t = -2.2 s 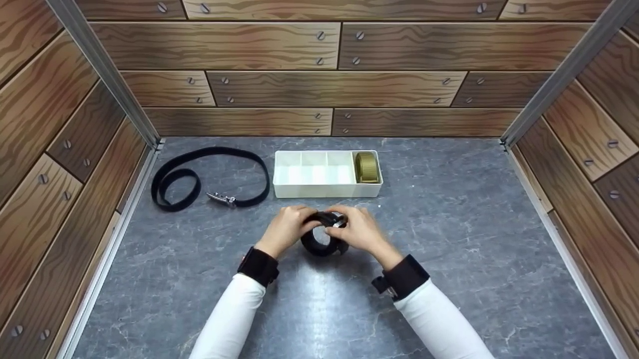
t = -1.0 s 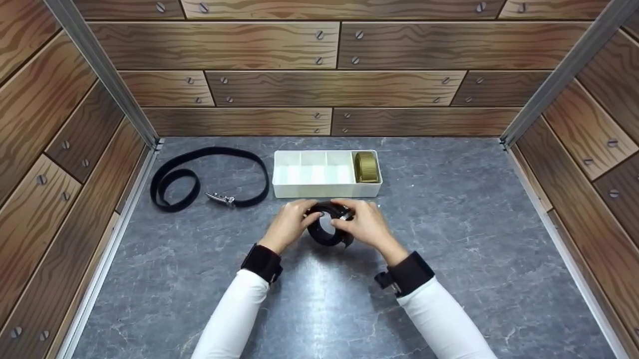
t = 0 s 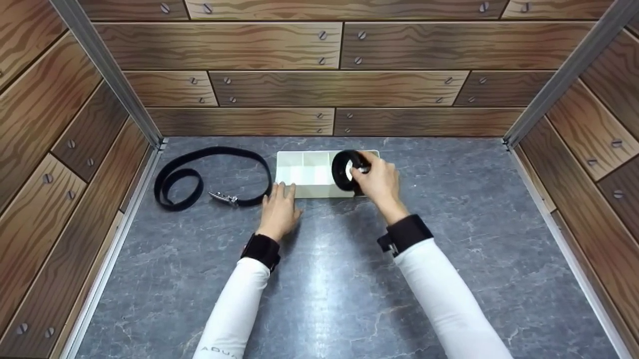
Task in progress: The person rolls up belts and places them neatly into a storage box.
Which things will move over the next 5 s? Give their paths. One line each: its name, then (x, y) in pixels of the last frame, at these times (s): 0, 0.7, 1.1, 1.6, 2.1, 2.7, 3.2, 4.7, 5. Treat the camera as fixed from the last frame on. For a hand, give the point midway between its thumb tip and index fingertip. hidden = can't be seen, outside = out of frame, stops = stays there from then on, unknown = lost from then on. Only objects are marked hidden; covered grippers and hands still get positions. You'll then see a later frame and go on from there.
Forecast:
black belt with silver buckle: (211, 175) (211, 175) (211, 175) (211, 175) (211, 175) (211, 175) (211, 175) (266, 204) (288, 208)
left hand: (308, 201) (308, 209) (308, 210) (311, 213) (310, 213) (310, 210) (308, 203) (328, 250) (285, 222)
right hand: (362, 166) (357, 160) (359, 165) (355, 171) (355, 173) (363, 185) (365, 189) (346, 255) (367, 262)

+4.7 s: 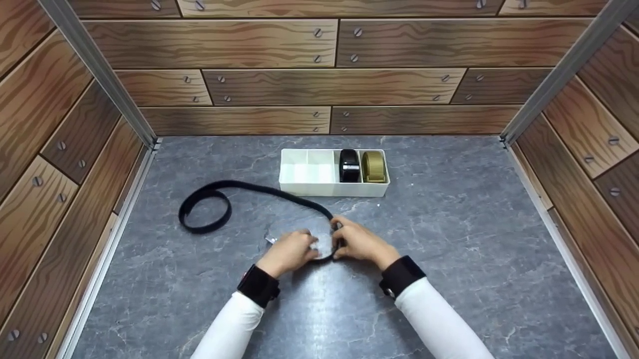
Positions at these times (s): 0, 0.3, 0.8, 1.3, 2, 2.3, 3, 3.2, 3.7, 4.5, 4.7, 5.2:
black belt with silver buckle: (262, 204) (285, 209) (332, 207) (353, 204) (353, 203) (353, 203) (357, 202) (356, 202) (357, 202) (361, 201) stops
left hand: (325, 250) (281, 223) (289, 260) (280, 261) (295, 265) (302, 266) (312, 261) (303, 248) (288, 242) (301, 243) stops
right hand: (343, 255) (365, 263) (411, 252) (444, 231) (442, 227) (426, 210) (328, 238) (322, 235) (316, 240) (307, 239) (312, 240) (316, 243)

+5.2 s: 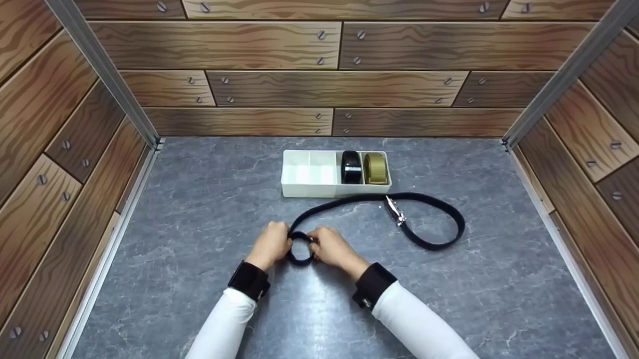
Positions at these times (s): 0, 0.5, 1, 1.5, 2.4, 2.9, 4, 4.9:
black belt with silver buckle: (364, 202) (365, 204) (364, 205) (363, 205) (359, 206) (356, 207) (351, 208) (356, 208)
right hand: (318, 244) (318, 247) (319, 240) (312, 259) (324, 248) (320, 248) (418, 223) (437, 216)

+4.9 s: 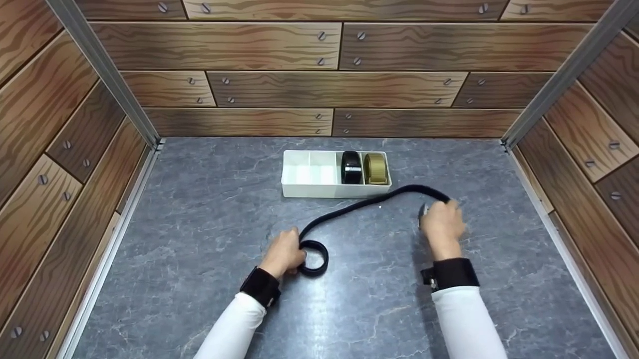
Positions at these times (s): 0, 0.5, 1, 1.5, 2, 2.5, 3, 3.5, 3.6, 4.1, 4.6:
left hand: (309, 249) (309, 249) (316, 251) (319, 250) (326, 249) stops
right hand: (436, 216) (346, 240) (333, 250) (340, 249) (338, 249) (344, 254) (349, 254) (346, 252) (348, 255) (343, 248) (344, 247)

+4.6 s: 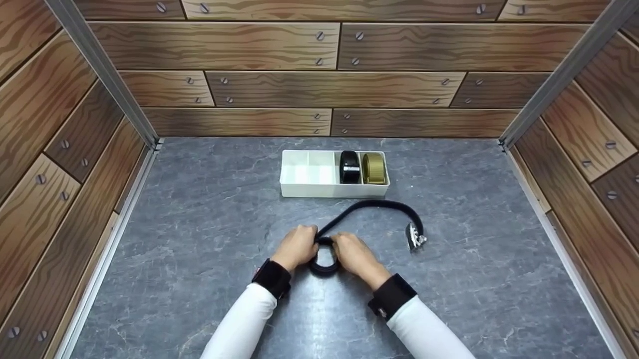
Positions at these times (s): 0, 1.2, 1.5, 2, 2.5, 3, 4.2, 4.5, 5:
black belt with silver buckle: (352, 219) (347, 225) (346, 227) (342, 229) (338, 231) stops
right hand: (342, 246) (344, 245) (343, 242) (344, 242) (341, 243) (346, 236) (388, 223) (389, 223) (342, 242)

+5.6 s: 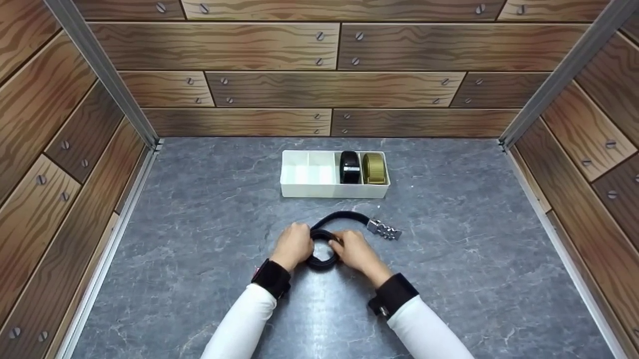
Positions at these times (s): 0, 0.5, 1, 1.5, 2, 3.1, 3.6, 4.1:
left hand: (317, 242) (320, 243) (322, 242) (325, 240) (329, 238) (331, 224) (329, 219) (328, 215)
right hand: (338, 242) (340, 248) (340, 247) (343, 241) (348, 246) (354, 218) (340, 224) (336, 222)

